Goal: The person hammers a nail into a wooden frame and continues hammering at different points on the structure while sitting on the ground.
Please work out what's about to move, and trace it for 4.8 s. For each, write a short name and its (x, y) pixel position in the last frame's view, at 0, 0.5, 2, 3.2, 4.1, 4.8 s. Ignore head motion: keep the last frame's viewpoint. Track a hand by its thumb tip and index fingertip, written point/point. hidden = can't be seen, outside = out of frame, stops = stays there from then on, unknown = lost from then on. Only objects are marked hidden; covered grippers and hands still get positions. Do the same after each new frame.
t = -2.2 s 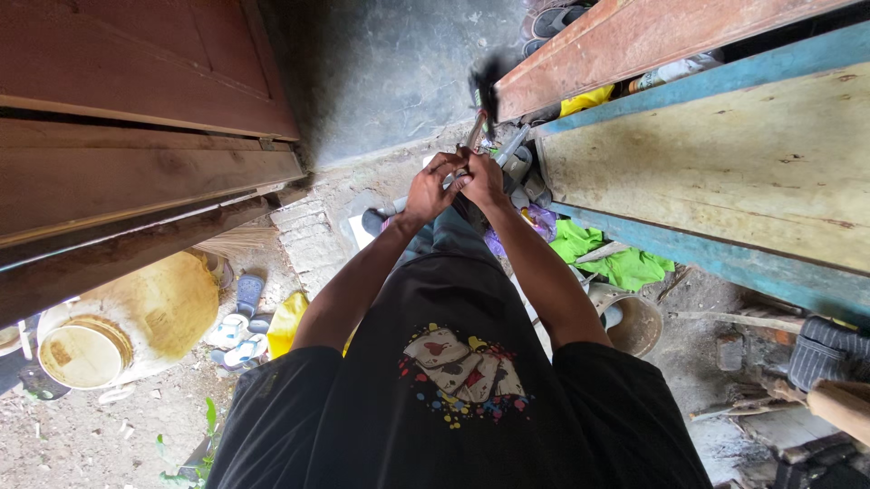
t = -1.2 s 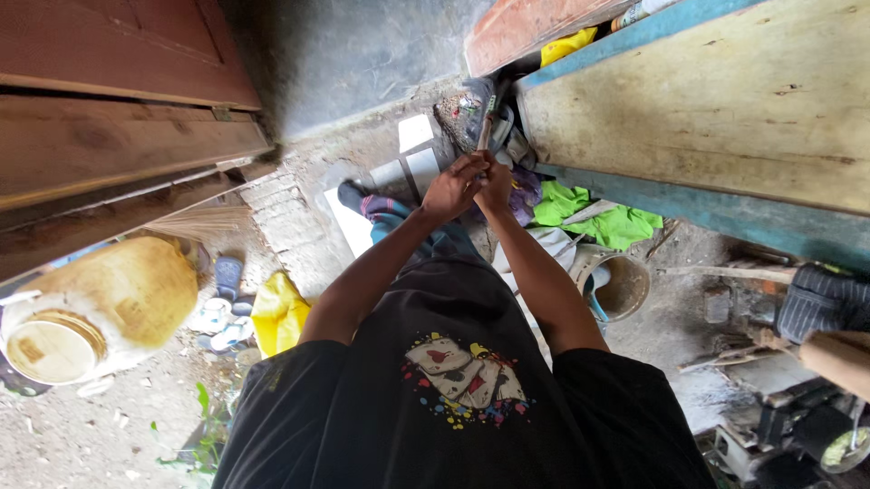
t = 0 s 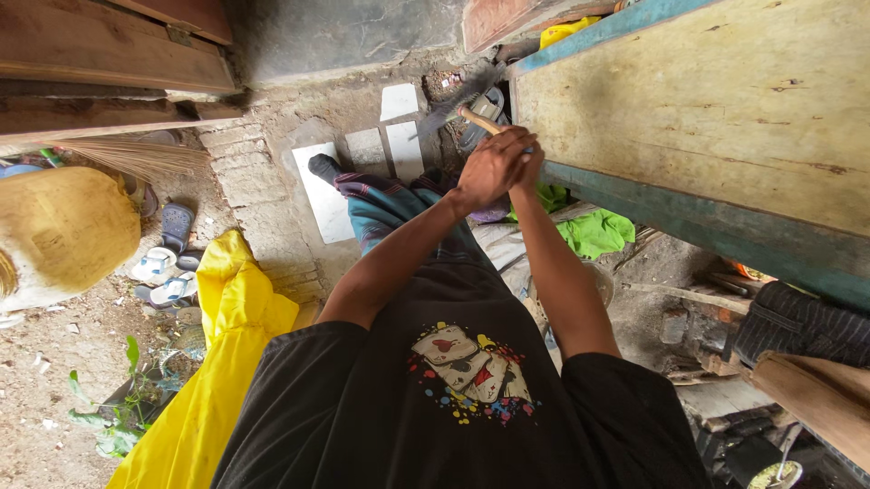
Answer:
black-bristled broom with wooden handle: (474, 118) (462, 114) (475, 113) (465, 105) (440, 109) (442, 104)
left hand: (525, 161)/(532, 136) (537, 161)/(546, 139) (574, 164)/(587, 141) (530, 156)/(537, 135) (539, 149)/(550, 127) (540, 145)/(548, 126)
right hand: (528, 134)/(510, 129) (539, 133)/(525, 129) (572, 131)/(553, 132) (527, 120)/(511, 117) (530, 121)/(514, 123) (523, 126)/(514, 123)

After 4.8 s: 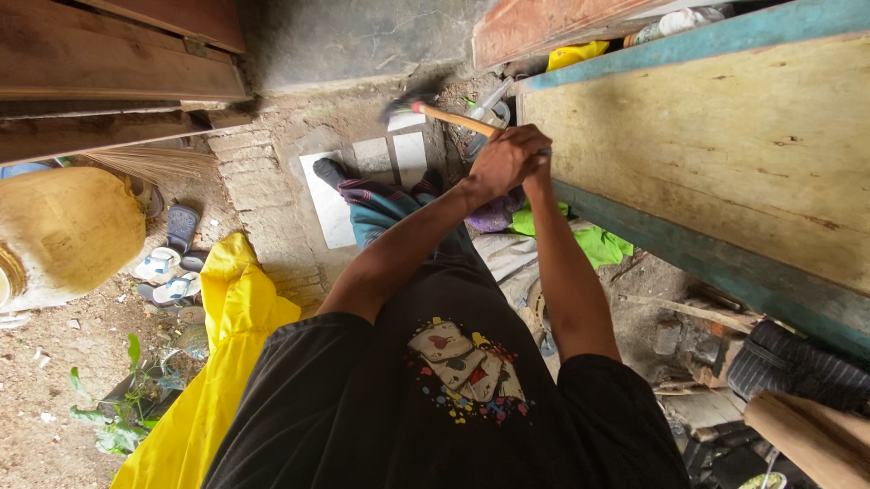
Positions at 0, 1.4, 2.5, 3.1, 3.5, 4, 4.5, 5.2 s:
black-bristled broom with wooden handle: (444, 117) (471, 118) (434, 119) (466, 112) (397, 117) (343, 125) (292, 145) (232, 153)
left hand: (539, 161)/(546, 143) (543, 152)/(554, 128) (540, 161)/(546, 139) (524, 156)/(531, 138) (507, 142)/(512, 120) (406, 155)/(407, 134) (377, 160)/(371, 139) (323, 156)/(316, 136)
right hand: (522, 142)/(514, 138) (544, 115)/(532, 118) (526, 134)/(513, 139) (522, 127)/(509, 132) (479, 123)/(478, 120) (408, 126)/(393, 129) (368, 140)/(365, 137) (323, 130)/(313, 135)

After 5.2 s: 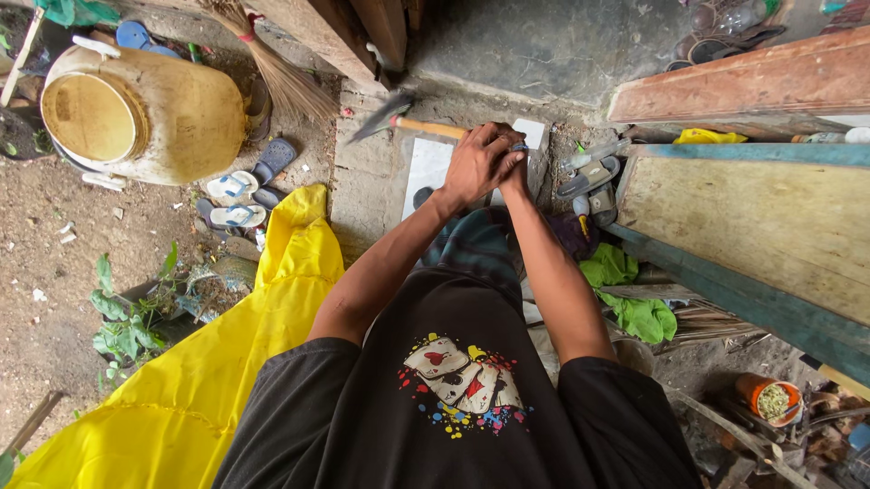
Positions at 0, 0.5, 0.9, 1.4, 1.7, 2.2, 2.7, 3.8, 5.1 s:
black-bristled broom with wooden handle: (421, 126) (392, 133) (417, 129) (382, 148) (420, 131) (406, 146) (495, 120) (597, 158) (657, 135)
left hand: (520, 158)/(518, 137) (476, 161)/(473, 143) (503, 151)/(498, 127) (493, 147)/(484, 122) (480, 158)/(474, 135) (498, 164)/(485, 143) (515, 178)/(518, 153) (591, 223)/(597, 203) (639, 207)/(632, 188)
right hand: (498, 130)/(487, 131) (452, 139)/(444, 142) (477, 133)/(472, 128) (453, 137)/(456, 125) (459, 139)/(464, 126) (471, 143)/(470, 138) (490, 148)/(498, 137) (570, 193)/(580, 186) (614, 183)/(622, 173)

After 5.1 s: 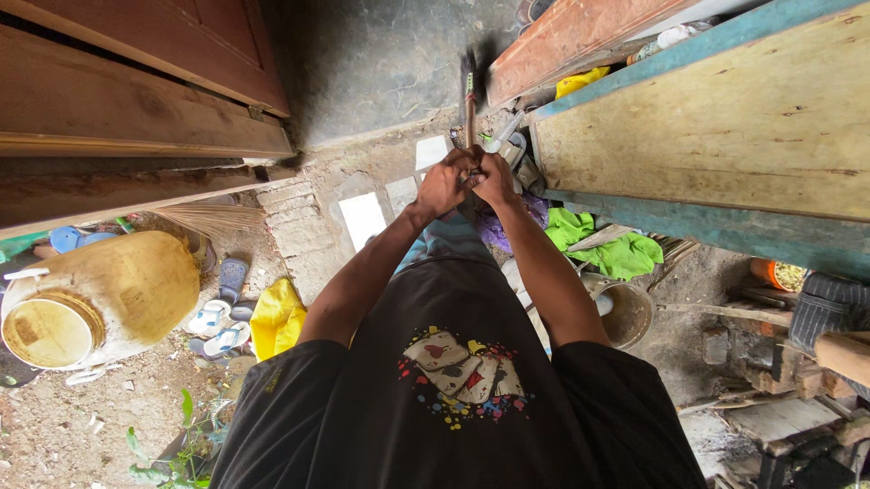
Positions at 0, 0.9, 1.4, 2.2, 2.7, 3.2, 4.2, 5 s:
black-bristled broom with wooden handle: (470, 114) (478, 120) (464, 124) (478, 69) (463, 83) (499, 19) (486, 41) (472, 44)
left hand: (483, 179)/(472, 166) (483, 175)/(477, 167) (488, 180)/(487, 166) (486, 146)/(484, 133) (495, 121)/(491, 111) (502, 99)/(501, 89) (511, 94)/(506, 83) (506, 90)/(501, 79)
right hand: (467, 167)/(470, 156) (472, 164)/(473, 155) (472, 167)/(474, 161) (483, 138)/(475, 121) (483, 123)/(479, 124) (499, 96)/(489, 82) (504, 98)/(498, 90) (487, 92)/(481, 89)

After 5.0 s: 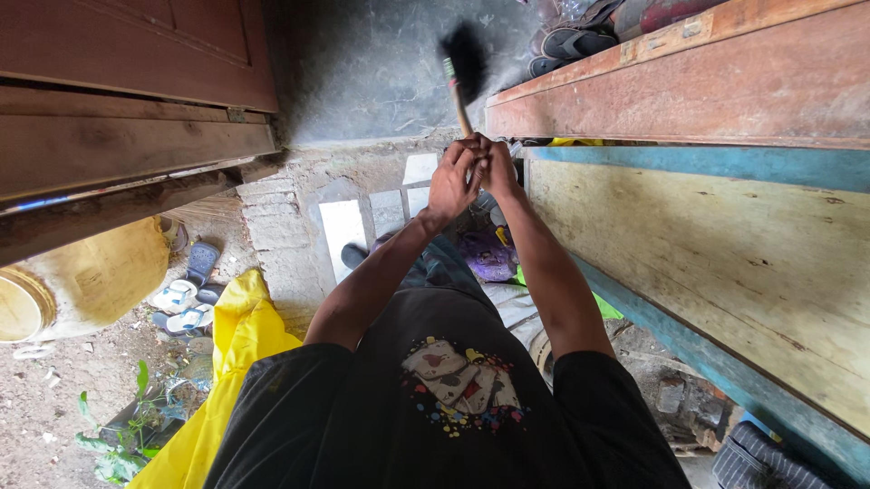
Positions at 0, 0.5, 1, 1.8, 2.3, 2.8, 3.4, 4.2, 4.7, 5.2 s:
black-bristled broom with wooden handle: (459, 106) (451, 78) (339, 159) (262, 232) (272, 222) (271, 255) (243, 289) (178, 306) (222, 296) (240, 287)
left hand: (484, 163)/(481, 151) (461, 151)/(460, 134) (396, 180)/(395, 166) (313, 250)/(312, 235) (303, 266)/(302, 257) (308, 279)/(306, 266) (296, 288)/(293, 282) (246, 316)/(240, 307) (254, 310)/(252, 303) (264, 307)/(260, 300)
right hand: (471, 148)/(465, 145) (452, 138)/(447, 131) (392, 171)/(386, 169) (324, 231)/(316, 229) (315, 246)/(305, 242) (319, 259)/(314, 246) (303, 268)/(306, 263) (249, 293)/(241, 294) (258, 297)/(255, 287) (274, 292)/(277, 287)

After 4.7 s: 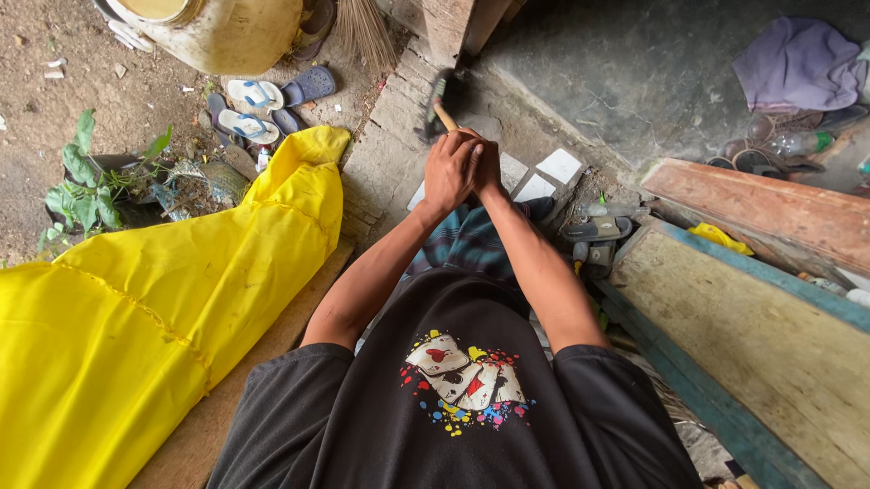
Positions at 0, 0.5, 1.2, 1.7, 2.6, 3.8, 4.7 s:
black-bristled broom with wooden handle: (443, 115) (462, 120) (488, 115) (490, 115) (448, 126) (423, 116) (493, 119)
left hand: (480, 148)/(479, 141) (493, 152)/(490, 144) (512, 160)/(513, 148) (525, 155)/(527, 144) (490, 149)/(489, 141) (504, 156)/(500, 146) (552, 165)/(544, 162)
right hand: (455, 141)/(455, 132) (466, 149)/(468, 146) (490, 148)/(482, 147) (502, 144)/(494, 141) (462, 143)/(465, 139) (475, 147)/(469, 146) (512, 153)/(517, 147)

